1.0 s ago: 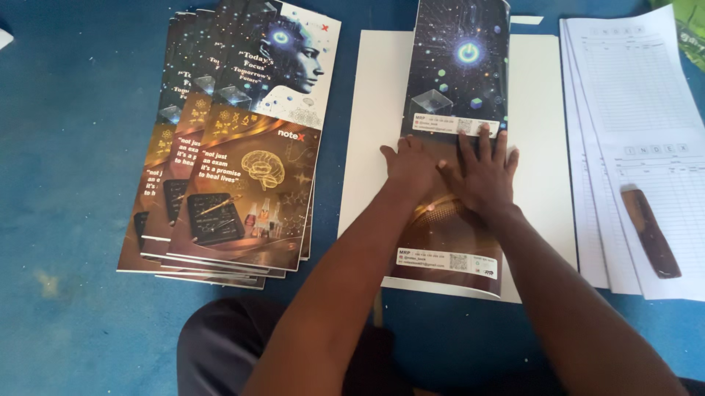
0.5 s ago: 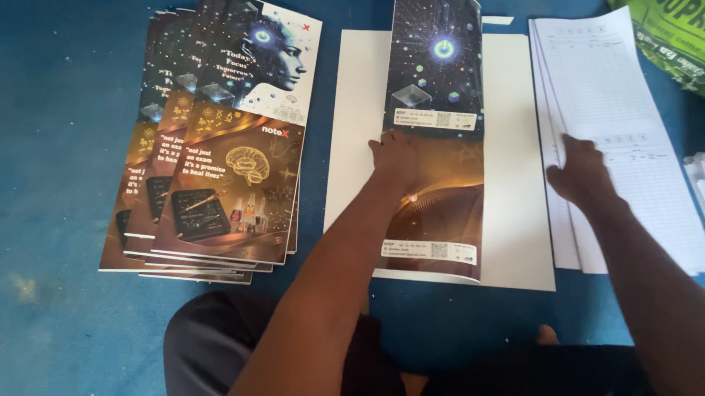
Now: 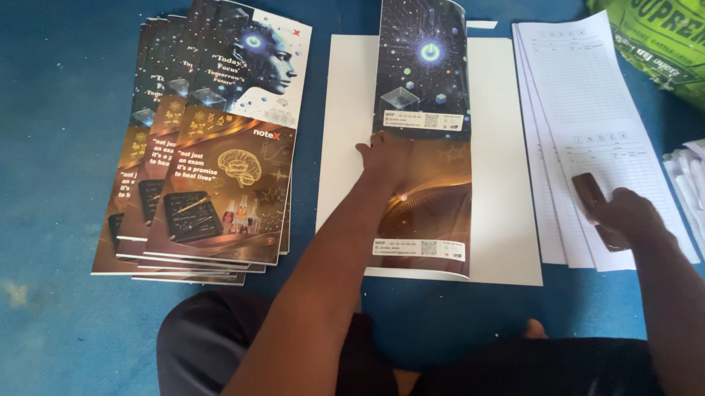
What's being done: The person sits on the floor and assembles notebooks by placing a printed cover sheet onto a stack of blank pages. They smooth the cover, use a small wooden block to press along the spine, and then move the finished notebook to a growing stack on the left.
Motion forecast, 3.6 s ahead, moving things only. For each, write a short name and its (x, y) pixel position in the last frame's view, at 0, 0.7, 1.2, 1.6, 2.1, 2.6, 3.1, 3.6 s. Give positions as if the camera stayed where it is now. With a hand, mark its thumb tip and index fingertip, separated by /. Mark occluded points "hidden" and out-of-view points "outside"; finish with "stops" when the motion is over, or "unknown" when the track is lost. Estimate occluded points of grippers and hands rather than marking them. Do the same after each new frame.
small dark wooden block: (600, 211) (460, 176) (469, 149) (468, 113) (470, 69) (469, 35) (467, 39) (468, 72)
left hand: (403, 175)/(411, 136) (401, 185)/(408, 140) (405, 198)/(413, 140) stops
right hand: (586, 203)/(609, 219) (469, 187)/(459, 161) (475, 163)/(471, 138) (476, 130)/(472, 106) (479, 88)/(479, 66) (470, 47)/(470, 36) (471, 51)/(471, 38) (476, 92)/(476, 69)

